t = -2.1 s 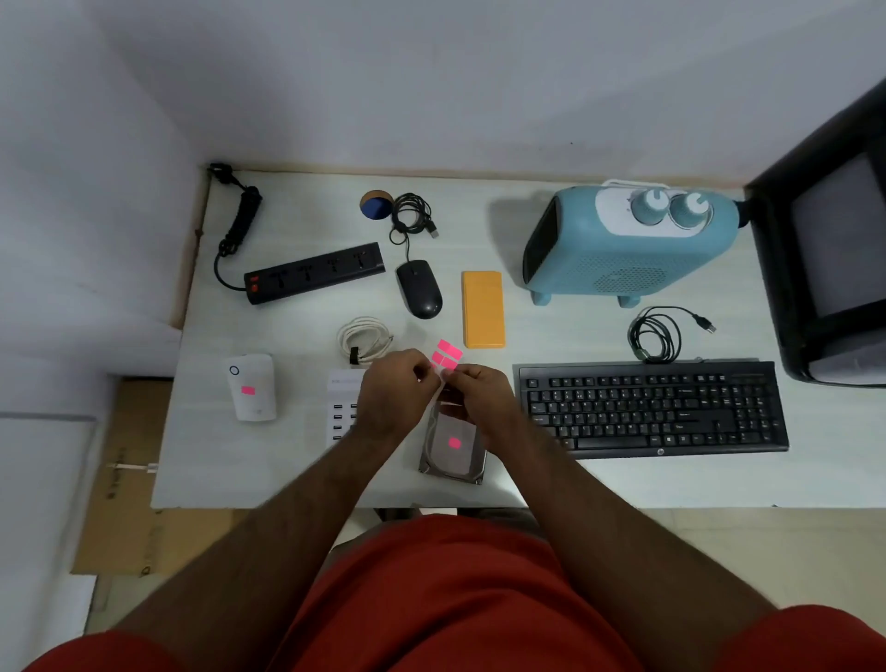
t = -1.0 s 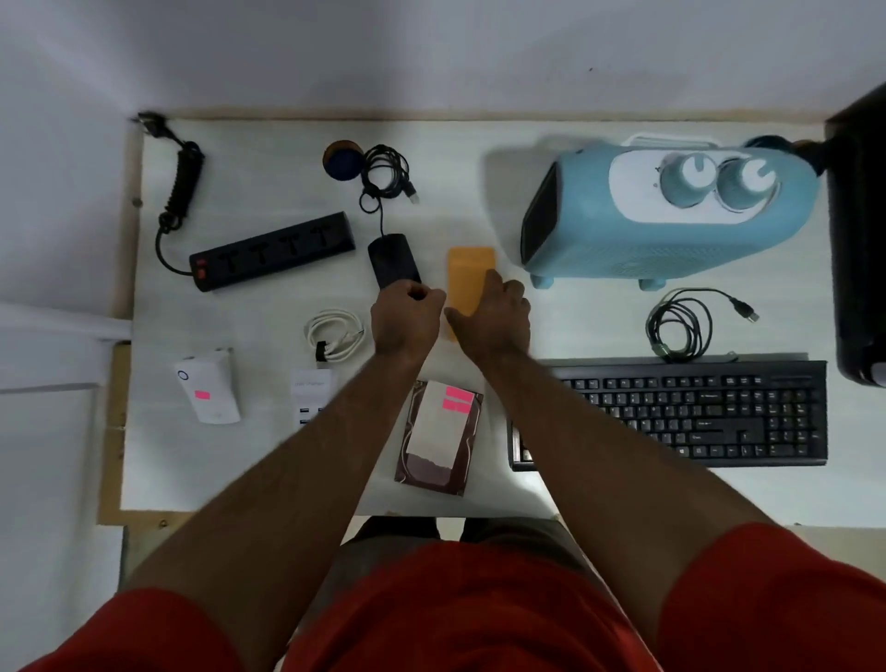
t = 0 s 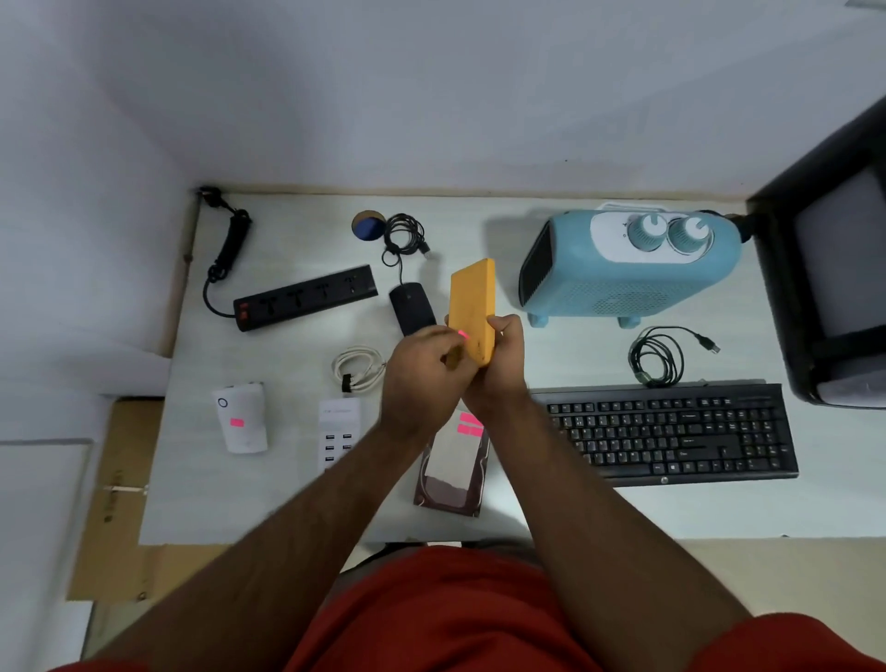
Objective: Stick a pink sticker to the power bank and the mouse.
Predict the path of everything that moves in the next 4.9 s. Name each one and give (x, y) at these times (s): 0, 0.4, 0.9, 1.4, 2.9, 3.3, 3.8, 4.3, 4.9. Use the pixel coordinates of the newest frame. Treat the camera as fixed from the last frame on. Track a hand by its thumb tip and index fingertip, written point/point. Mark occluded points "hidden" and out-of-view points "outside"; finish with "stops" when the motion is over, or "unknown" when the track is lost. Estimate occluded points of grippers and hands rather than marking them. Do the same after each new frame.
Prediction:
white sticker backing sheet: (455, 448) (455, 448) (455, 448) (455, 448) (373, 384) (393, 390) (422, 406) (435, 419) (433, 418)
orange power bank: (472, 309) (467, 313) (476, 348) (475, 344) stops
small pink sticker: hidden hidden hidden hidden (378, 356) (398, 359) hidden hidden hidden
left hand: (464, 350)/(467, 343) (443, 349)/(454, 329) (434, 369)/(438, 361) (443, 405)/(439, 392) (368, 361)/(373, 351) (385, 359)/(391, 358) (402, 369)/(404, 377) (415, 349)/(416, 356) (373, 311)/(376, 316)
right hand: (487, 318)/(450, 321) (485, 319)/(442, 318) (469, 348)/(486, 347) (469, 367)/(499, 340) (382, 362)/(381, 369) (402, 363)/(397, 375) (444, 390)/(440, 403) (450, 371)/(464, 372) (396, 303)/(418, 289)

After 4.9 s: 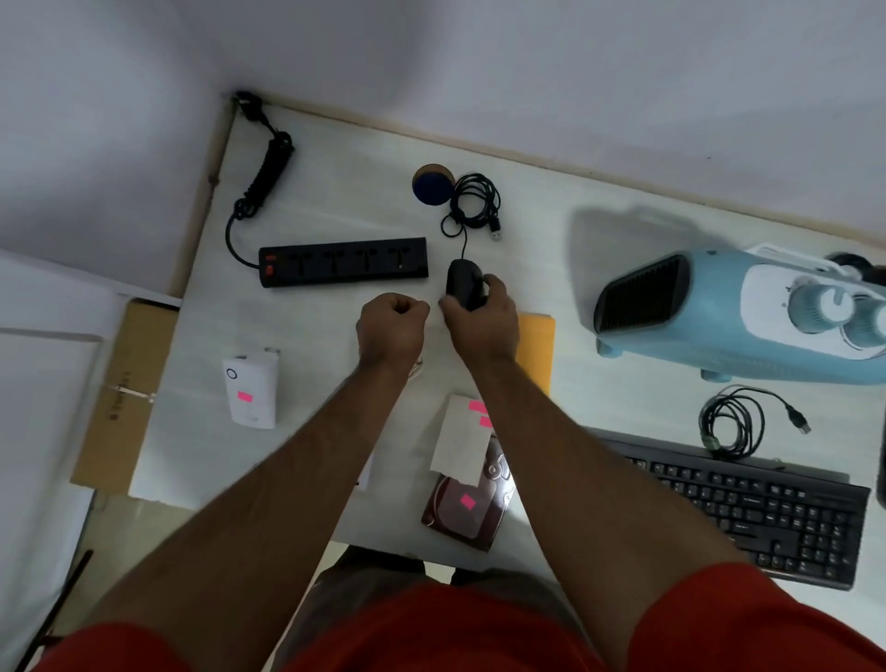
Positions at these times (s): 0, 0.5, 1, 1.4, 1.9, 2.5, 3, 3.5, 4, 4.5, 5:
white sticker backing sheet: (462, 439) (462, 439) (462, 439) (462, 439) (462, 439) (462, 439) (469, 443) (459, 443) (433, 465) (402, 503) (433, 483)
black wired mouse: (465, 284) (467, 290) (475, 289) (473, 291) (468, 297) (470, 311) stops
small pink sticker: hidden hidden hidden hidden hidden hidden (478, 410) (467, 404) (447, 423) (422, 459) (458, 447)
left hand: (421, 304)/(424, 311) (443, 301)/(444, 304) (452, 320)/(460, 297) (440, 323)/(448, 291) (432, 329)/(435, 312) (447, 335)/(450, 320) (456, 430)/(437, 417) (437, 431)/(451, 430) (432, 438)/(441, 413) (412, 461)/(418, 442) (448, 451)/(453, 426)
right hand: (449, 298)/(477, 282) (482, 295)/(452, 289) (491, 293)/(456, 290) (489, 293)/(453, 284) (459, 305)/(479, 290) (480, 337)/(489, 314) (482, 424)/(494, 428) (481, 419)/(477, 428) (453, 431)/(448, 443) (432, 457)/(418, 470) (460, 442)/(451, 450)

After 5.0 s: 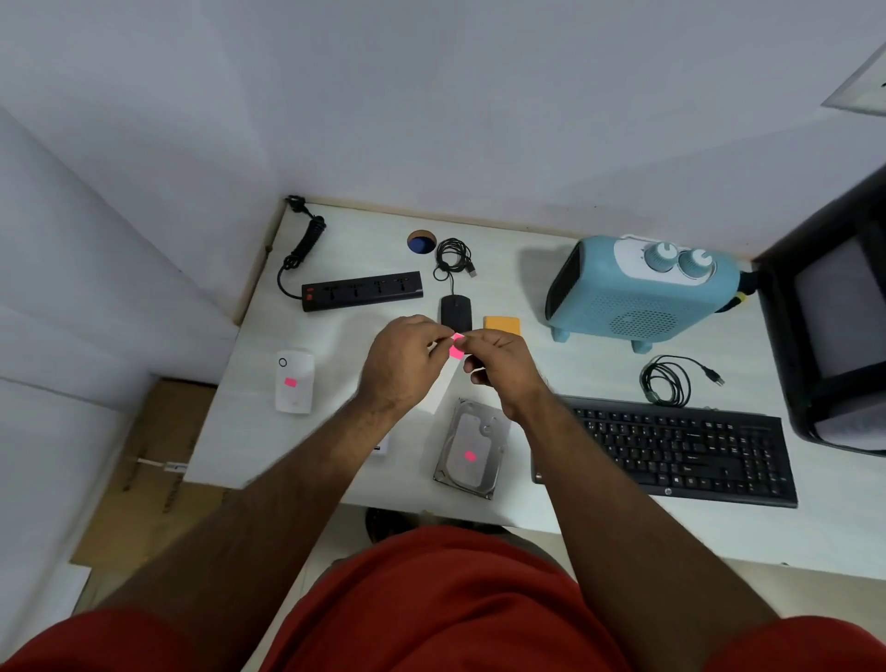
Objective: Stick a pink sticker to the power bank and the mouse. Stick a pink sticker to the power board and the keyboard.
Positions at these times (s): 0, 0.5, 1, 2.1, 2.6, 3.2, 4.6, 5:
white sticker backing sheet: (442, 374) (449, 385) (429, 390) (422, 392) stops
black power strip: (361, 291) (361, 291) (361, 291) (348, 286) (338, 276) (333, 280) (335, 275) (344, 287)
small pink sticker: (455, 337) (443, 340) (391, 322) (346, 263) (335, 274) (338, 288) hidden hidden
left hand: (450, 335)/(451, 328) (435, 339)/(439, 342) (387, 324)/(389, 324) (343, 266)/(345, 267) (331, 277)/(332, 276) (336, 290)/(338, 290) (338, 278)/(344, 289) (351, 291)/(352, 302)
right hand: (457, 340)/(451, 346) (464, 353)/(464, 362) (433, 356)/(432, 354) (363, 296)/(373, 294) (353, 269)/(335, 296) (351, 273)/(331, 296) (359, 297)/(370, 274) (374, 302)/(377, 277)

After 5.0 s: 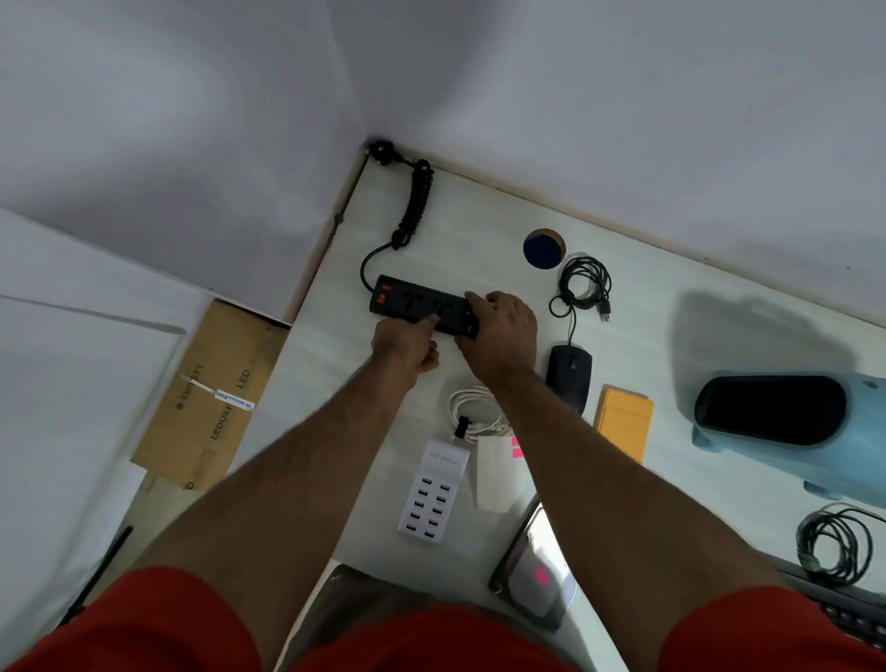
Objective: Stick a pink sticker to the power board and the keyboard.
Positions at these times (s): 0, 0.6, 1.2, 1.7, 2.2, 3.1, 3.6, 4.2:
white sticker backing sheet: (497, 474) (499, 468) (519, 496) (591, 523) (582, 570) (562, 604) (594, 593) (583, 547)
black power strip: (426, 306) (448, 291) stops
small pink sticker: hidden (521, 447) (539, 480) (635, 535) (624, 595) (635, 648) hidden hidden
small pink sticker: hidden (521, 461) (570, 502) (628, 552) hidden hidden hidden (633, 641)
left hand: (435, 318)/(434, 331) (486, 466)/(486, 442) (531, 487)/(526, 472) (630, 548)/(635, 527) (616, 598)/(620, 578) (619, 642)/(628, 637) (682, 644)/(682, 650) (607, 579)/(586, 581)
right hand: (462, 336)/(473, 297) (513, 461)/(536, 439) (538, 482)/(532, 487) (628, 540)/(612, 528) (614, 598)/(609, 605) (637, 641)/(619, 640) (685, 635)/(676, 650) (640, 618)/(635, 639)

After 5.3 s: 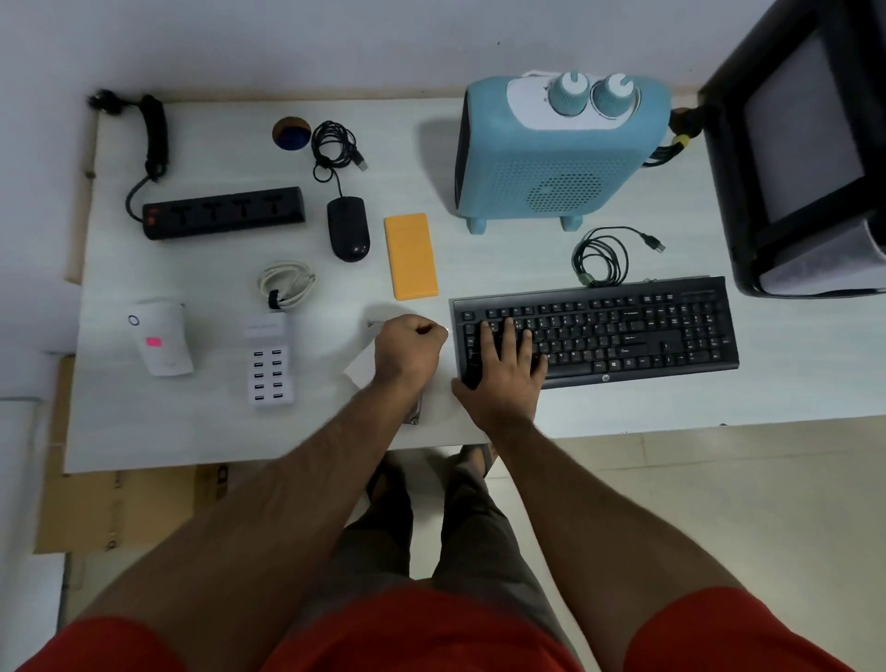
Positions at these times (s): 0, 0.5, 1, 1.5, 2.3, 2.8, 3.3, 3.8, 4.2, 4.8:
black keyboard: (595, 334) (602, 319) (730, 159) (870, 235) outside outside (881, 218) (868, 217) (859, 218) (754, 150)
left hand: (442, 326)/(443, 332) (449, 306)/(452, 318) (672, 200)/(675, 215) outside outside outside outside outside outside (821, 166)/(835, 185)
right hand: (454, 383)/(487, 327) (470, 349)/(510, 291) (799, 202)/(795, 147) outside outside outside outside outside outside outside/(879, 162)

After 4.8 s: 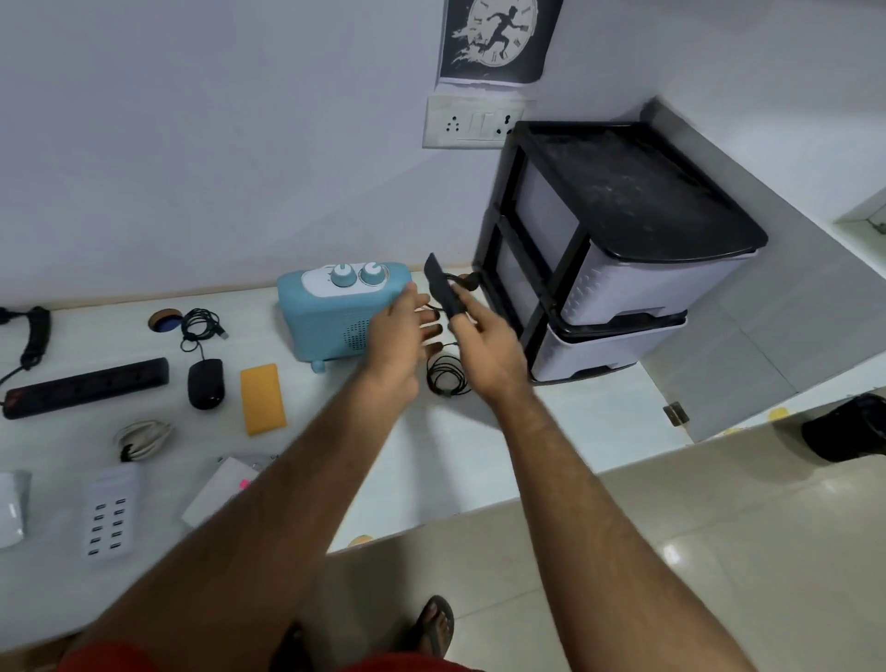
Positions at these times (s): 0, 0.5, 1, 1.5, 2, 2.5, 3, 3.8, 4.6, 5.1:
white sticker backing sheet: (219, 492) (219, 492) (219, 492) (235, 482) (231, 473) (212, 431) (261, 393) (253, 386) (240, 391) (334, 412)
black keyboard: (446, 294) (441, 417) (445, 429) stops
small pink sticker: (245, 484) (245, 484) (245, 484) (246, 485) (239, 475) (230, 429) (255, 393) (246, 392) (232, 403) hidden
left hand: (415, 297)/(434, 305) (329, 427)/(341, 427) (305, 453)/(312, 452) (214, 504)/(204, 479) (208, 480)/(215, 465) (195, 420)/(202, 412) (250, 394)/(253, 394) (238, 393)/(240, 388) (219, 401)/(225, 400) (308, 400)/(307, 411)
right hand: (448, 329)/(446, 293) (331, 473)/(348, 427) (333, 472)/(339, 454) (252, 490)/(264, 475) (236, 472)/(256, 460) (229, 422)/(225, 429) (262, 392)/(262, 392) (249, 393)/(252, 387) (235, 404)/(237, 399) (340, 421)/(341, 420)

